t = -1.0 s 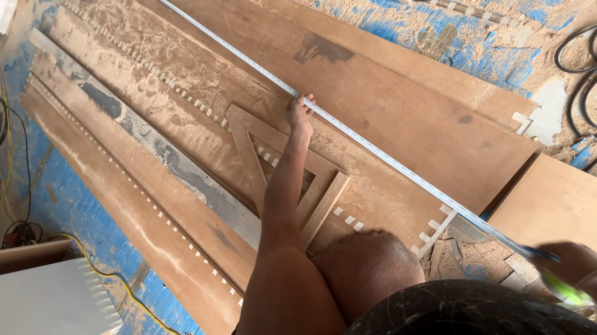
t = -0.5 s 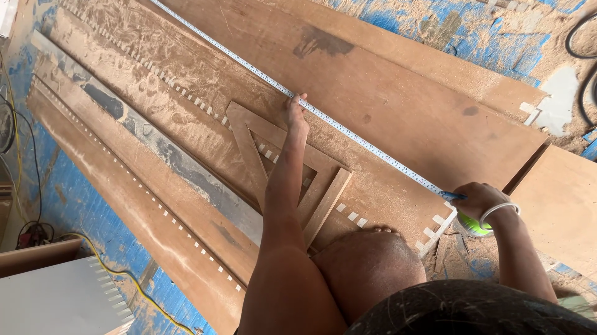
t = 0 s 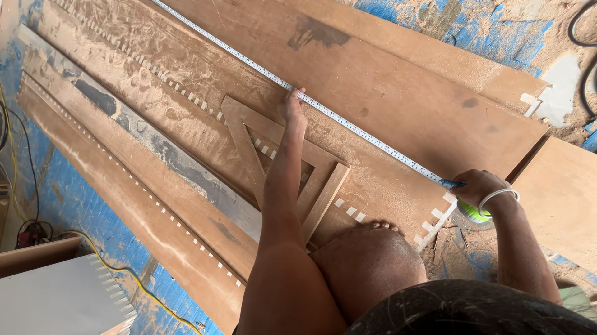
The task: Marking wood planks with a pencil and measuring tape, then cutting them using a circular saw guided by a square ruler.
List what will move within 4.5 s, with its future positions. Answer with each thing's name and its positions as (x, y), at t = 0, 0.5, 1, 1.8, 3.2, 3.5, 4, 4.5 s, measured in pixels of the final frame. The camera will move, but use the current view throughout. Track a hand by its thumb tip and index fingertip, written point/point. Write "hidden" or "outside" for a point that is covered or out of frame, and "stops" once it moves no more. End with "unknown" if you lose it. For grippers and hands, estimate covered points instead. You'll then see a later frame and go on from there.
green tape measure with white blade: (472, 213) (532, 219) (546, 232) (516, 209) (475, 188) stops
blue pencil: (451, 183) (500, 210) (539, 211) (531, 182) (512, 200) (505, 196) stops
left hand: (296, 88)/(296, 87) (359, 109)/(349, 103) (477, 227)/(495, 192) (470, 215)/(497, 199) (466, 210)/(502, 205) stops
right hand: (454, 190)/(454, 187) (500, 205)/(504, 205) (520, 213)/(536, 218) (521, 186)/(527, 192) (499, 195)/(499, 185) (493, 192)/(492, 185) stops

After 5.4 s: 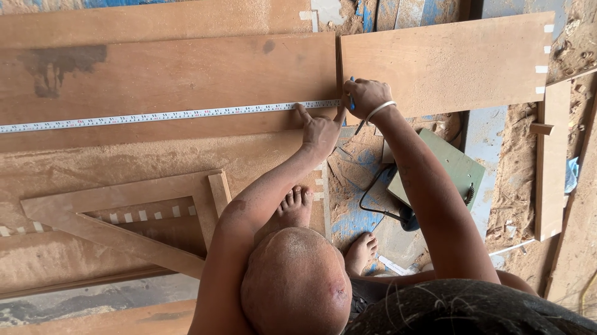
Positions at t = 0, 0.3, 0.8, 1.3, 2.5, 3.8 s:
green tape measure with white blade: (338, 103) (344, 105) (334, 124) (337, 136) (385, 166) (385, 166)
blue pencil: (352, 94) (351, 106) (345, 120) (341, 131) (347, 154) (347, 154)
left hand: (322, 126)/(340, 97) (341, 131)/(338, 103) (328, 171)/(328, 158) (326, 174)/(325, 160) (275, 127)/(257, 105) (269, 117)/(258, 96)
right hand: (343, 99)/(349, 95) (344, 100)/(352, 103) (334, 118)/(339, 117) (332, 131)/(335, 129) (338, 136)/(344, 125) (368, 86)/(365, 93)

